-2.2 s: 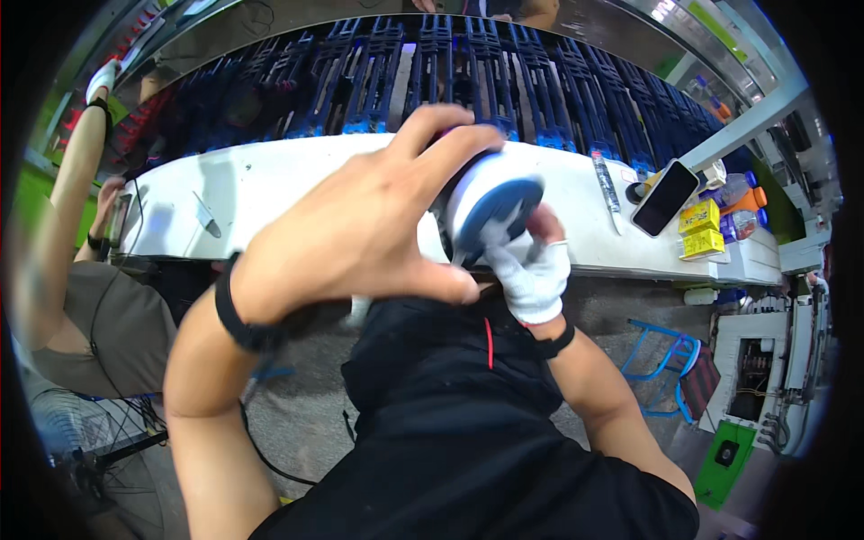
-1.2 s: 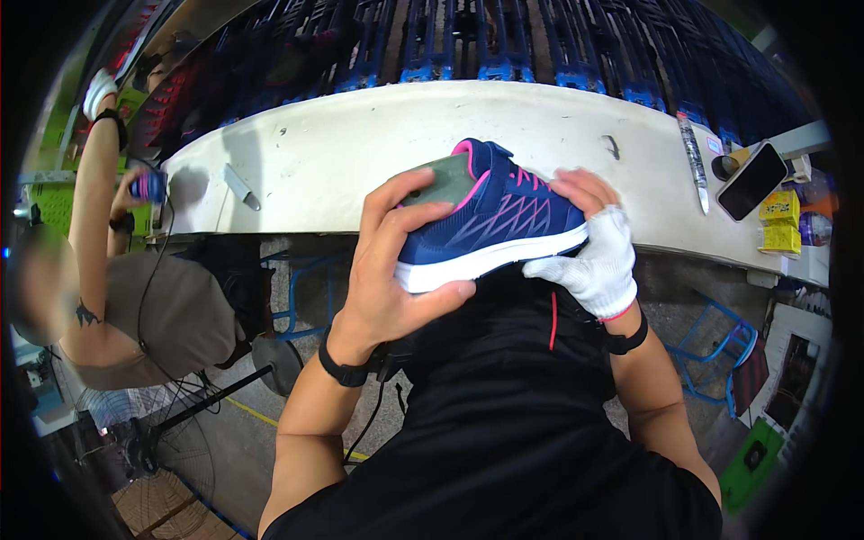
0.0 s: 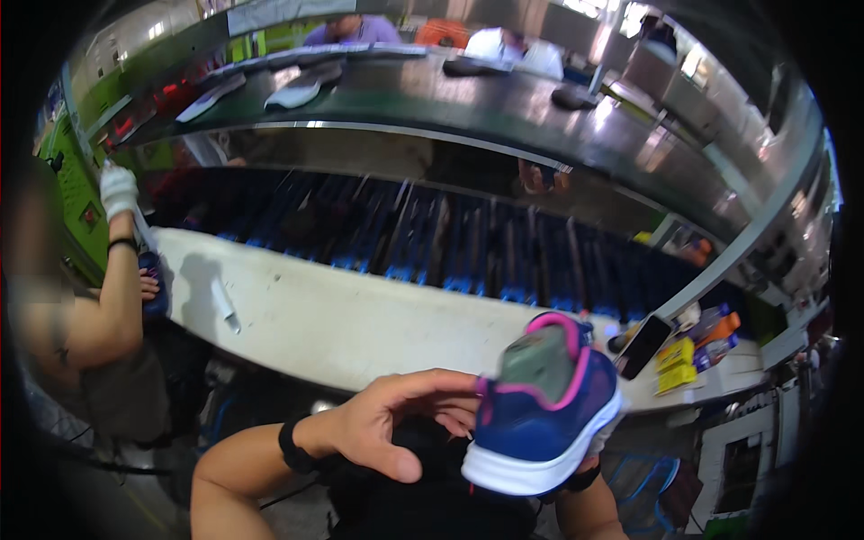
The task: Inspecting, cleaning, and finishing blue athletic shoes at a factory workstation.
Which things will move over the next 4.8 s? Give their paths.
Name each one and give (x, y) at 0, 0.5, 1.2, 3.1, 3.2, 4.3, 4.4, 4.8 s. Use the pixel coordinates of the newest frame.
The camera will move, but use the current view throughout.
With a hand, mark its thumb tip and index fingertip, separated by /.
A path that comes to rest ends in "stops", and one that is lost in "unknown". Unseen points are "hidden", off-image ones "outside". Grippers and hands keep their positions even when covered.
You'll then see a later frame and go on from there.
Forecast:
blue athletic shoe with pink laces: (547, 402) (638, 3) hidden hidden hidden hidden hidden hidden
blue athletic shoe with pink laces: hidden hidden hidden (444, 343) (443, 344) (486, 390) (489, 391) (490, 404)
white and blue shoe sole: (302, 89) (322, 67) (374, 78) (575, 132) (575, 131) (509, 448) (500, 448) (496, 446)
left hand: (415, 477)/(472, 374) (321, 94)/(311, 71) (335, 95)/(328, 95) (437, 417)/(471, 385) (440, 426)/(474, 392) (481, 423)/(460, 398) (464, 432)/(449, 422) (483, 470)/(453, 438)
right hand: (632, 401)/(600, 347) (656, 52)/(677, 31) (529, 123)/(554, 123) (537, 168)/(565, 137) (532, 168)/(563, 132) (538, 467)/(524, 433) (523, 469)/(517, 435) (498, 467)/(517, 443)

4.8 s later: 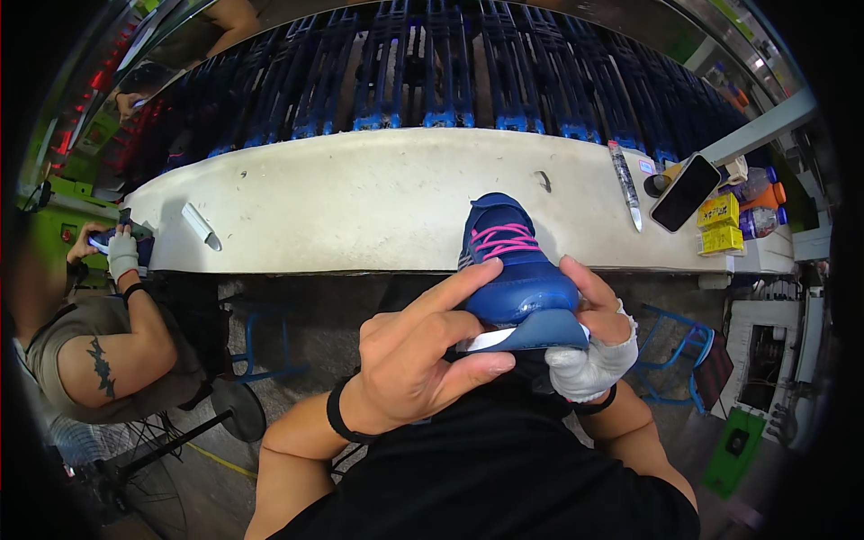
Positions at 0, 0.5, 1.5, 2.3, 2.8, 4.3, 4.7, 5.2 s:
blue athletic shoe with pink laces: (513, 270) (501, 270) (404, 281) (539, 271) (549, 267) (441, 175) (494, 173) (556, 187)
white and blue shoe sole: (527, 333) (512, 334) (407, 321) (550, 315) (569, 326) (529, 155) (535, 166) (600, 172)
left hand: (513, 366)/(470, 324) (494, 351)/(445, 325) (371, 344)/(362, 274) (509, 323)/(507, 276) (533, 347)/(515, 321) (442, 208)/(428, 118) (488, 195)/(477, 107) (532, 207)/(533, 141)
right hand: (533, 356)/(553, 320) (513, 341)/(555, 316) (452, 313)/(480, 287) (523, 393)/(601, 267) (559, 360)/(612, 271) (582, 125)/(544, 78) (558, 122)/(526, 75) (643, 152)/(602, 110)

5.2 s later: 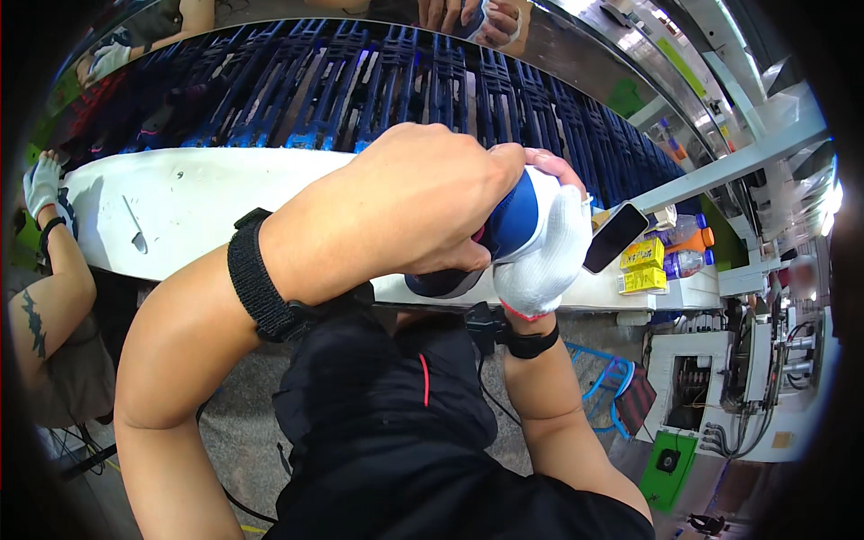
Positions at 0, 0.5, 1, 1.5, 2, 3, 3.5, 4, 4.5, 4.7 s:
blue athletic shoe with pink laces: (493, 227) (455, 200) (445, 194) (465, 334) (358, 305) (357, 298) (354, 300) (523, 238) hidden hidden
white and blue shoe sole: (537, 216) (496, 207) (480, 194) (477, 371) (358, 347) (363, 332) (366, 333) (518, 294) hidden hidden
left hand: (467, 244)/(477, 182) (468, 200)/(464, 125) (451, 187)/(447, 112) (411, 393)/(494, 284) (355, 387)/(317, 277) (327, 349)/(291, 264) (324, 349)/(284, 269) (372, 433)/(361, 278) outside outside
right hand: (582, 200)/(546, 158) (547, 174)/(531, 136) (465, 207)/(474, 186) (427, 312)/(441, 260) (378, 341)/(396, 305) (377, 336)/(413, 284) (392, 335)/(428, 258) (606, 309)/(571, 242) unknown

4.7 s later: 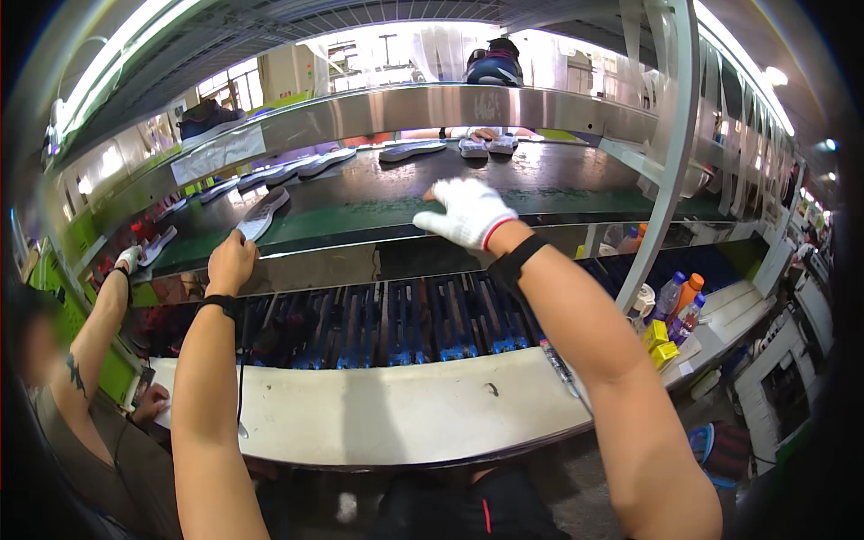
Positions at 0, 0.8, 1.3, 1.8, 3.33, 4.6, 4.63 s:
blue athletic shoe with pink laces: hidden hidden hidden hidden (431, 420) (423, 442) (420, 442)
white and blue shoe sole: (263, 215) (413, 207) (416, 203) (415, 216) (515, 410) (419, 467) (415, 466)
left hand: (249, 243)/(239, 245) (360, 245)/(346, 236) (297, 349)/(277, 316) (310, 353)/(301, 324) (427, 453)/(415, 414) (408, 489)/(382, 455) (409, 490)/(382, 444)
right hand: (419, 221)/(434, 197) (408, 250)/(427, 205) (396, 251)/(416, 209) (393, 254)/(408, 226) (575, 406)/(562, 384) (435, 490)/(468, 470) (431, 491)/(464, 470)

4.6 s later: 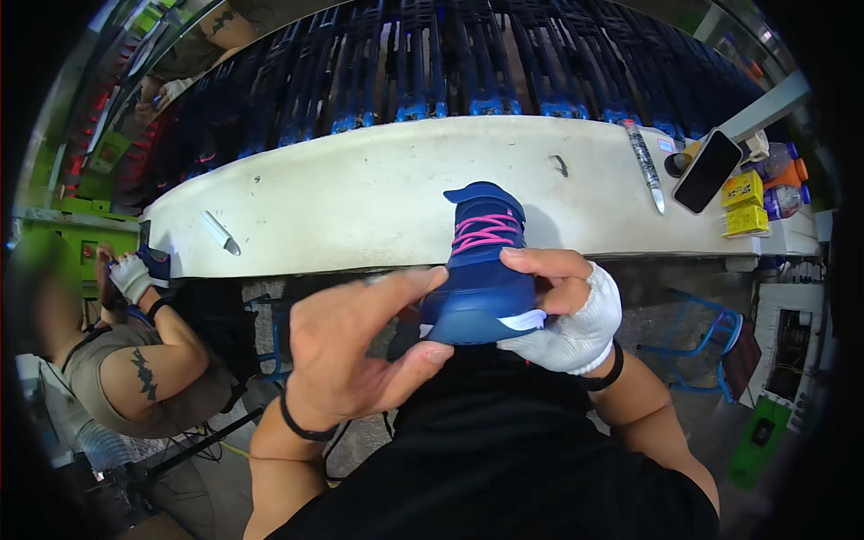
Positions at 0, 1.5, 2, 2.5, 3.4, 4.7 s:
blue athletic shoe with pink laces: (483, 263) (419, 266) (435, 272) (569, 261) (568, 271) (455, 153)
white and blue shoe sole: (481, 327) (432, 299) (444, 316) (581, 320) (575, 338) (551, 133)
left hand: (462, 353)/(424, 276) (418, 323)/(369, 256) (420, 361)/(394, 257) (563, 320)/(533, 293) (555, 329)/(529, 287) (454, 190)/(440, 103)
right hand: (490, 339)/(543, 316) (461, 300)/(460, 277) (494, 298)/(518, 252) (559, 363)/(625, 257) (581, 388)/(613, 307) (628, 103)/(574, 60)

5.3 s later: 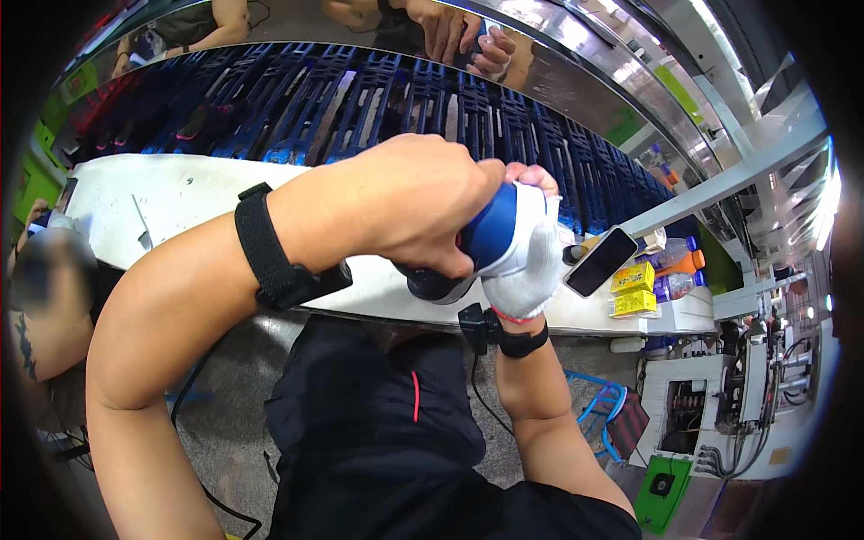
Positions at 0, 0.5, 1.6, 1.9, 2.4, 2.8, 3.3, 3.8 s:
blue athletic shoe with pink laces: (479, 236) (464, 220) (337, 287) (323, 287) (359, 284) (353, 296) (346, 300) (326, 291)
white and blue shoe sole: (524, 236) (505, 235) (321, 336) (339, 312) (368, 317) (363, 327) (354, 342) (334, 363)
metal knife tool with wrapped handle: (542, 252) (542, 252) (542, 252) (542, 252) (516, 239) (498, 244) (453, 245) (435, 287)
left hand: (454, 258)/(462, 191) (469, 224)/(511, 153) (319, 356)/(327, 263) (301, 342)/(274, 261) (329, 344)/(332, 270) (329, 352)/(327, 283) (328, 357)/(336, 290) (339, 353)/(340, 287)
right hand: (541, 215)/(521, 167) (521, 158)/(499, 149) (346, 338)/(368, 328) (445, 255)/(477, 226) (512, 243)/(528, 242) (489, 239)/(493, 218) (510, 198)/(455, 228) (496, 247)/(435, 281)

